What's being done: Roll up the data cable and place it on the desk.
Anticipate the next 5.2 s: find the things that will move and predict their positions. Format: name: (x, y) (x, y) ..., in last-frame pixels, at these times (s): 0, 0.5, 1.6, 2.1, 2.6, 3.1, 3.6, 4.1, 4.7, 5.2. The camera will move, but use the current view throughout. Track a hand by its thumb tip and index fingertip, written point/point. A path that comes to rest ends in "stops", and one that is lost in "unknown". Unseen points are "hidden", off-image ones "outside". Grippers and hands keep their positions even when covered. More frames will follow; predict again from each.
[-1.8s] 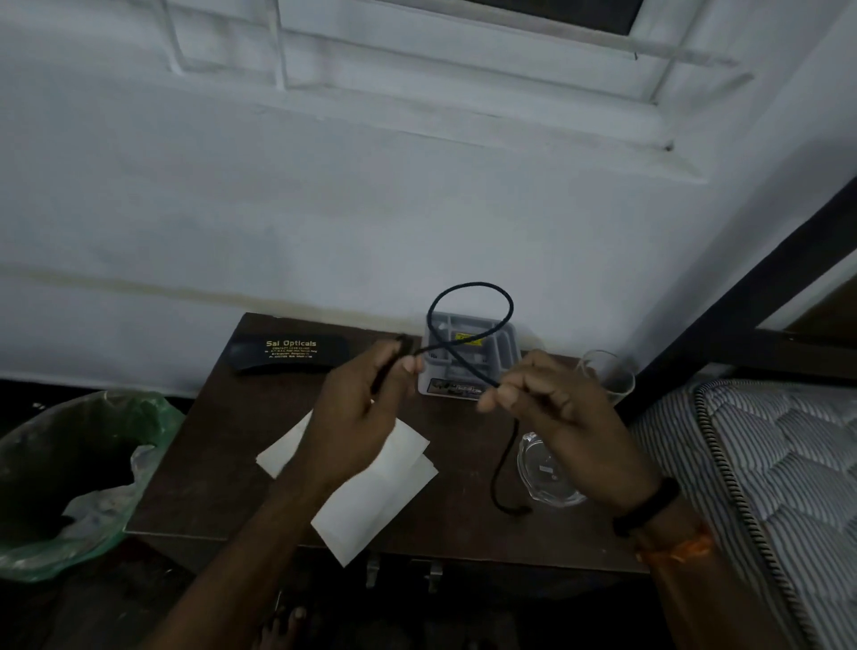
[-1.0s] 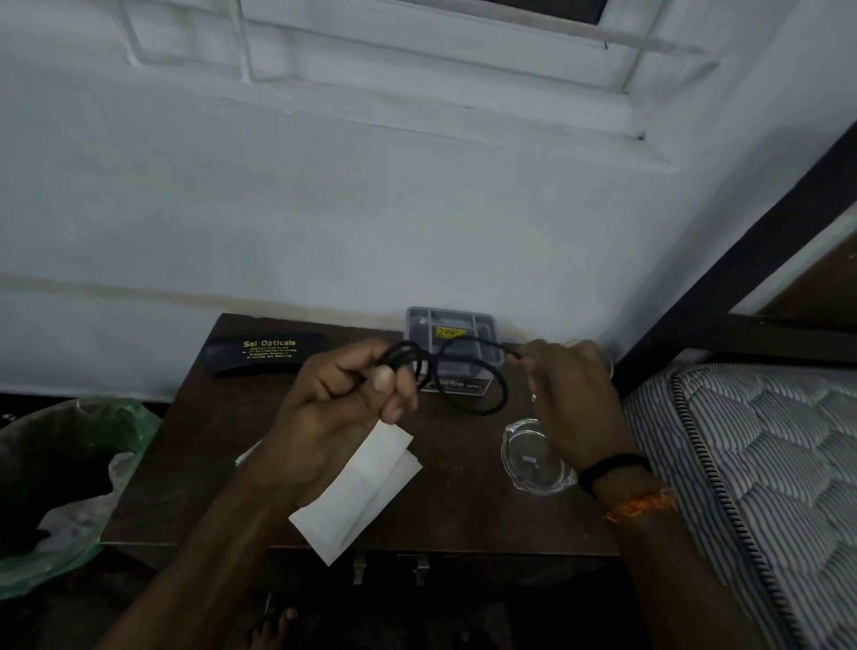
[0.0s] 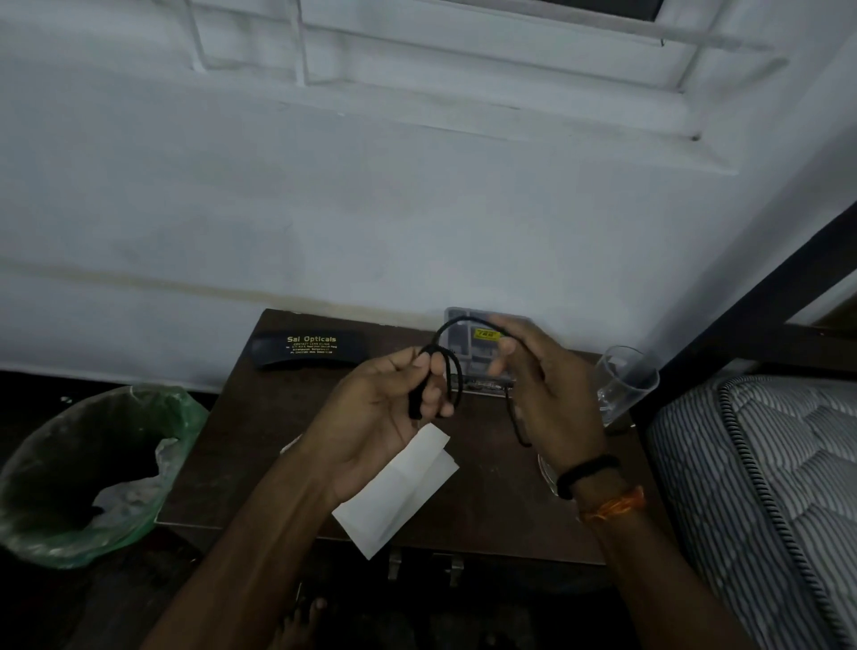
black data cable: (453, 359) (406, 355) (469, 385) (416, 363) (448, 369) (453, 405) (418, 369) (434, 383) (435, 424) (445, 437)
left hand: (433, 361)/(450, 370) (408, 346)/(428, 327) (449, 370)/(467, 393) (416, 352)/(440, 357) (448, 379)/(462, 395) (441, 368)/(445, 415) (424, 361)/(444, 354) (440, 380)/(451, 379) (430, 405)/(442, 422) (435, 396)/(444, 433)
right hand: (512, 338)/(495, 316) (440, 402)/(447, 418) (490, 380)/(477, 379) (451, 407)/(463, 415) (466, 384)/(475, 380) (484, 359)/(474, 349) (446, 408)/(439, 413) (440, 420)/(425, 402) (449, 422)/(444, 408) (450, 408)/(446, 404)

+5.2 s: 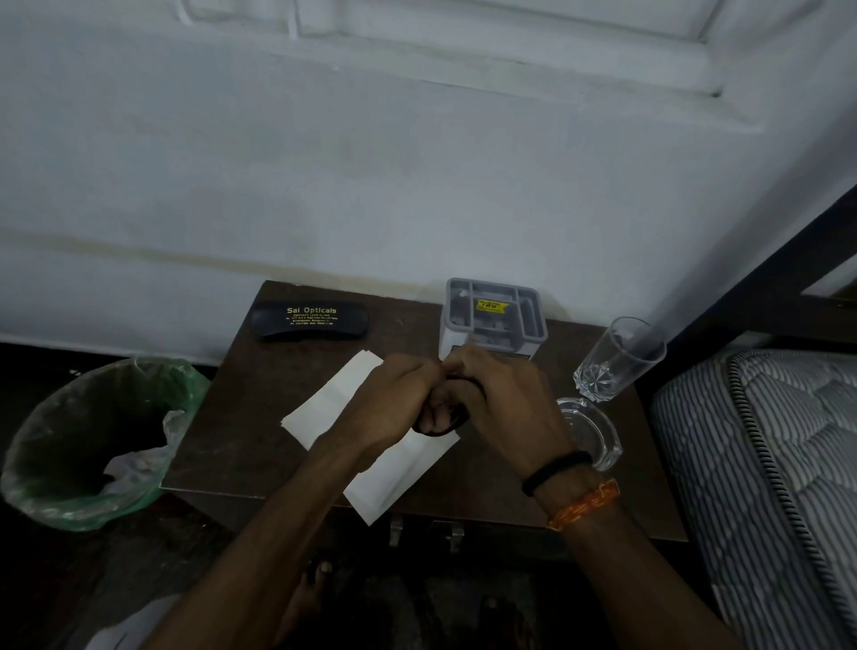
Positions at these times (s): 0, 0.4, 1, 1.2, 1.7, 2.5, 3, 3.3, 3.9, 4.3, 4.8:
black data cable: (445, 406) (467, 379) (466, 400) (478, 392) (478, 378) (463, 368) (439, 372) (441, 376) (456, 366) (464, 372) (465, 367)
left hand: (435, 366)/(444, 402) (462, 379)/(463, 349) (450, 387)/(462, 360) (449, 383)/(463, 357) (455, 375)/(464, 343) (435, 363)/(448, 332) (414, 354)/(426, 332) (418, 360)/(429, 335) (434, 350)/(447, 330) (444, 359)/(457, 331) (440, 376)/(455, 339)
right hand: (449, 377)/(445, 373) (483, 349)/(473, 351) (495, 371)/(475, 367) (501, 370)/(491, 364) (515, 346)/(504, 344) (454, 401)/(446, 355) (493, 387)/(465, 380) (457, 387)/(447, 386) (504, 363)/(499, 353) (486, 361)/(466, 352) (451, 382)/(449, 355)

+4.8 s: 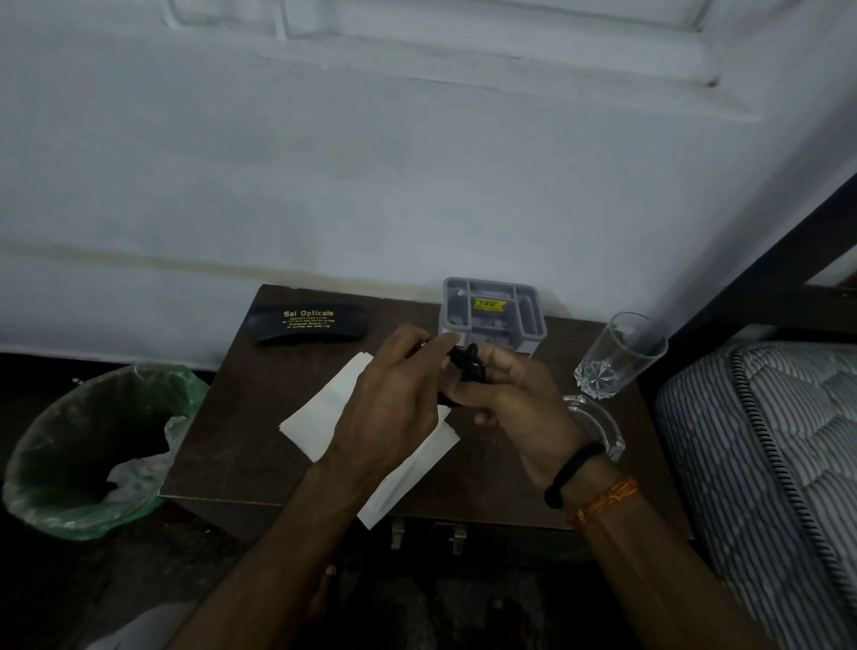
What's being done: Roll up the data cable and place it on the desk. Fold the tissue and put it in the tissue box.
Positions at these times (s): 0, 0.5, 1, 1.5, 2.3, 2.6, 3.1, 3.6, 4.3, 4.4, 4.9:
black data cable: (462, 367) (460, 373) (442, 364) (446, 376) (414, 380) (398, 336) (383, 326) stops
stack of white tissues: (321, 418) (321, 418) (321, 418) (321, 418) (321, 418) (321, 418) (321, 418) (353, 423) (362, 408) (364, 407) (415, 385)
left hand: (436, 377)/(451, 339) (442, 368)/(451, 332) (430, 348)/(430, 321) (418, 368)/(429, 358) (358, 387)/(350, 369) (349, 409)/(331, 378) (314, 407)/(299, 396) (315, 422)/(304, 398) (330, 403)/(322, 394) (332, 397)/(319, 393) (339, 335)/(326, 355)
right hand: (448, 383)/(445, 356) (464, 379)/(472, 386) (477, 370)/(480, 385) (460, 379)/(467, 358) (416, 389)/(421, 374) (395, 340)/(405, 336) (395, 367)/(407, 357) (397, 445)/(428, 402) (415, 410)/(429, 391) (418, 400)/(430, 384) (471, 377)/(473, 362)

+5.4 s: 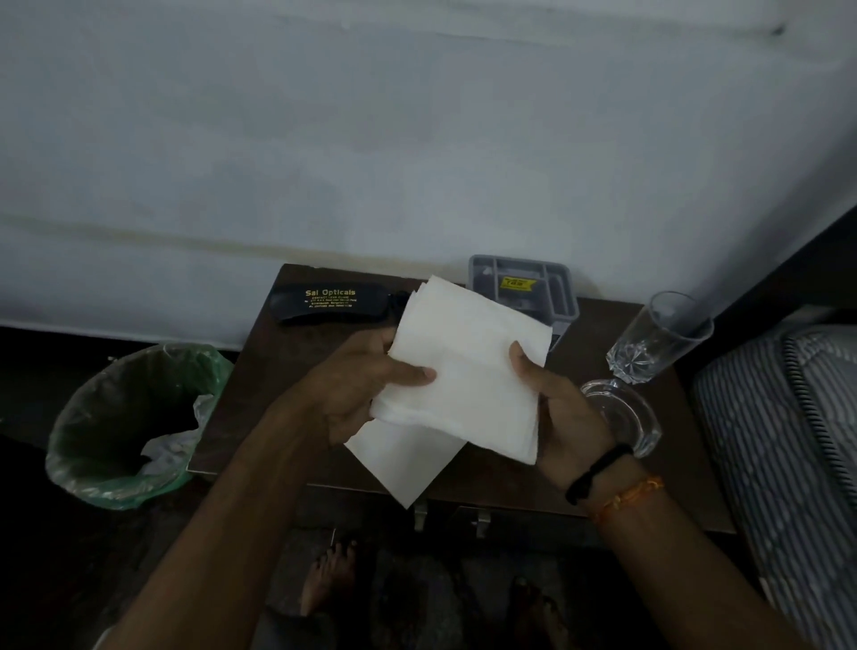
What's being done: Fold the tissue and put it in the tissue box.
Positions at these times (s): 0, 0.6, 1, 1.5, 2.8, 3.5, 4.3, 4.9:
stack of white tissues: (466, 369) (495, 377) (505, 359) (499, 384) (496, 364) (492, 372) (475, 405) (468, 358)
left hand: (433, 378)/(441, 347) (471, 367)/(460, 323) (491, 365)/(487, 326) (479, 394)/(471, 352) (473, 372)/(476, 336) (440, 355)/(460, 354) (490, 410)/(487, 382) (482, 378)/(476, 340)
right hand: (510, 354)/(485, 349) (514, 379)/(509, 346) (520, 382)/(531, 336) (514, 398)/(523, 361) (507, 376)/(496, 338) (542, 362)/(540, 366) (512, 369)/(499, 357) (503, 360)/(489, 366)

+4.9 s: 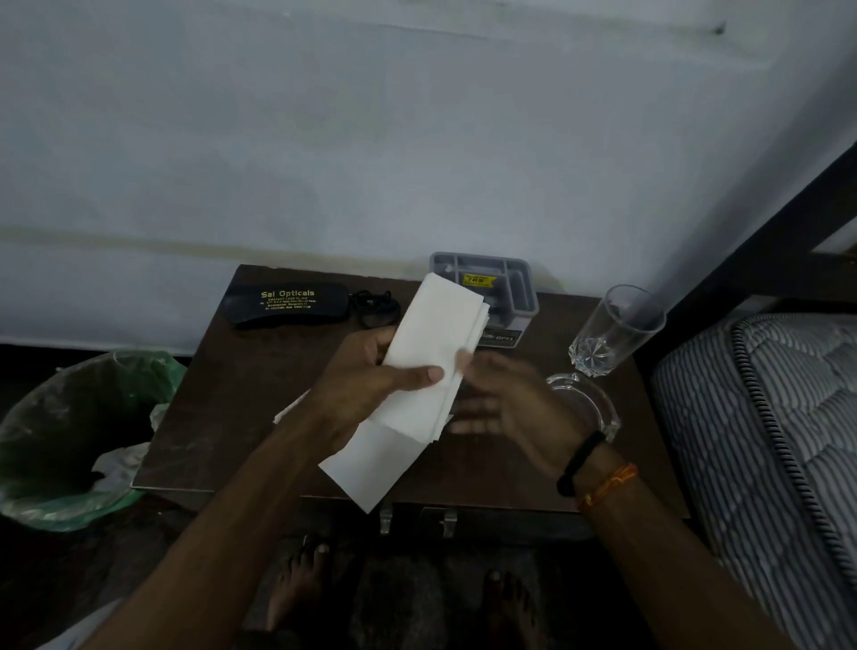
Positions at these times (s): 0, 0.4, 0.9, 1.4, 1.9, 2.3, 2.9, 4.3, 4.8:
stack of white tissues: (431, 357) (434, 354) (459, 328) (499, 256) (535, 243) (519, 237) (496, 237) (487, 250) (481, 260)
gray plastic tissue box: (493, 293) (493, 293) (493, 293) (493, 293) (481, 292) (469, 313) (458, 319) stops
left hand: (439, 377)/(434, 338) (429, 357)/(428, 331) (438, 325)/(430, 323) (485, 274)/(476, 266) (463, 335)/(455, 268) (443, 372)/(446, 297) (465, 275)/(454, 270) (466, 293)/(453, 272) (462, 291)/(457, 266)
right hand: (459, 358)/(448, 364) (453, 380)/(453, 356) (475, 353)/(472, 339) (503, 285)/(518, 252) (527, 278)/(530, 264) (513, 275)/(518, 258) (488, 293)/(498, 282) (488, 276)/(495, 273) (486, 282)/(502, 254)

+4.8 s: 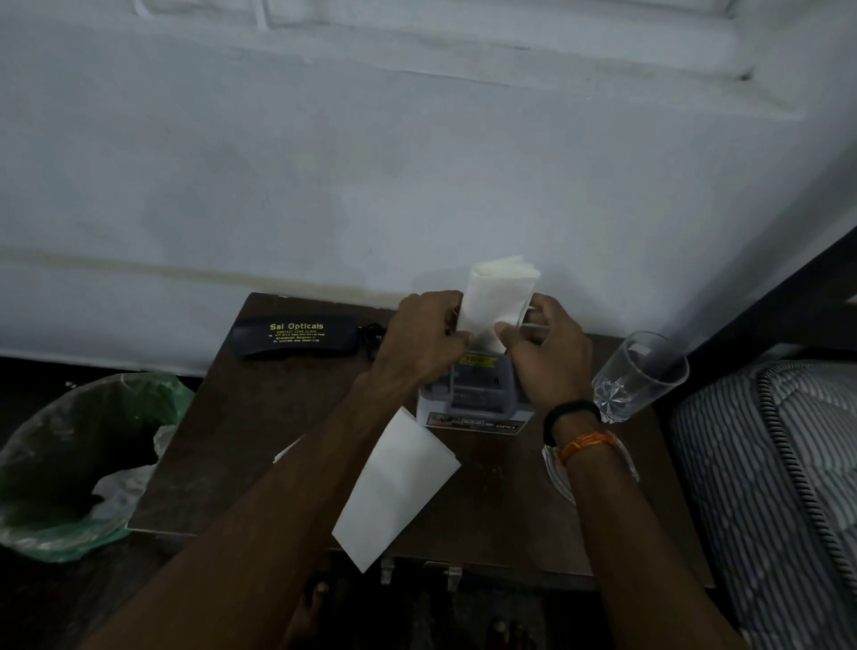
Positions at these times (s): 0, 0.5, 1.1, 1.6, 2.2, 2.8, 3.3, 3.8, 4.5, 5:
stack of white tissues: (388, 485) (388, 485) (388, 485) (388, 485) (372, 471) (354, 444) (386, 419) (414, 433) (435, 447) (440, 445)
left hand: (475, 335)/(470, 307) (475, 337)/(467, 307) (475, 338)/(470, 308) (381, 418)/(376, 404) (364, 478)/(352, 421) (354, 398)/(349, 382) (380, 381)/(389, 364) (402, 425)/(413, 384) (417, 443)/(398, 401) (421, 436)/(421, 389)
right hand: (499, 326)/(517, 297) (503, 339)/(505, 335) (500, 340)/(506, 320) (457, 396)/(450, 396) (391, 473)/(433, 421) (403, 421)/(403, 388) (408, 404)/(422, 371) (436, 426)/(448, 390) (443, 455)/(454, 411) (465, 438)/(454, 396)

